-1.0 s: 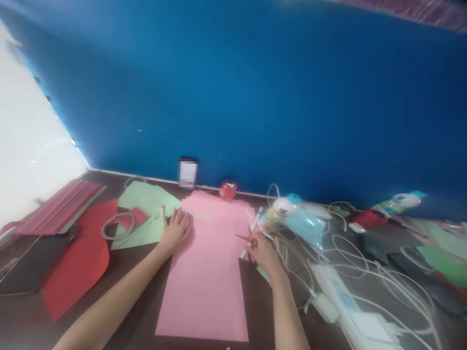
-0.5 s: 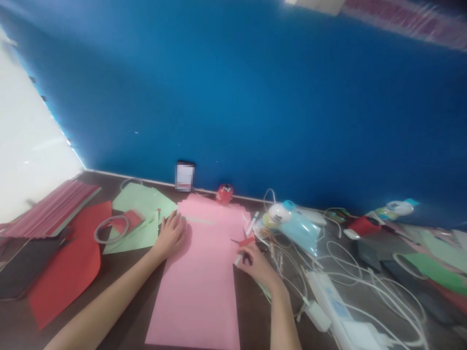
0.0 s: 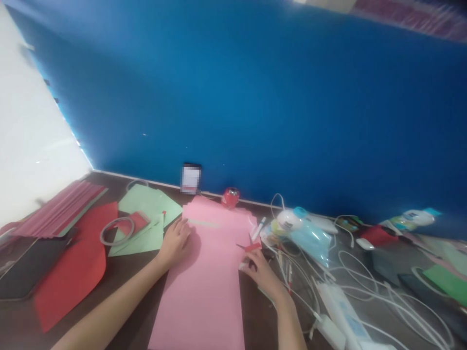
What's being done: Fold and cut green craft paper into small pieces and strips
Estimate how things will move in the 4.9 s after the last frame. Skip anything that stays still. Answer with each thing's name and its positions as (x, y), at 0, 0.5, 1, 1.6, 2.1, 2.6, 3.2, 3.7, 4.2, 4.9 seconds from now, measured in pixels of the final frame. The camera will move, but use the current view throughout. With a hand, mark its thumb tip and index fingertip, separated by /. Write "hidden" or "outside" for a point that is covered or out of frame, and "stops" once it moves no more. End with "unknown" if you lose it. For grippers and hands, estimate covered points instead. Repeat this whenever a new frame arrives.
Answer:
small pale green paper strip: (242, 265) (224, 250) (207, 234) (206, 235) (204, 234) (204, 235) hidden hidden hidden hidden
left hand: (189, 236)/(192, 230) (203, 238)/(205, 236) (204, 234)/(205, 237) (205, 236)/(206, 239) (204, 235)/(207, 240) (204, 238)/(207, 240) (202, 239)/(206, 241) stops
right hand: (244, 267)/(242, 262) (244, 257)/(245, 260) (212, 238)/(206, 235) stops

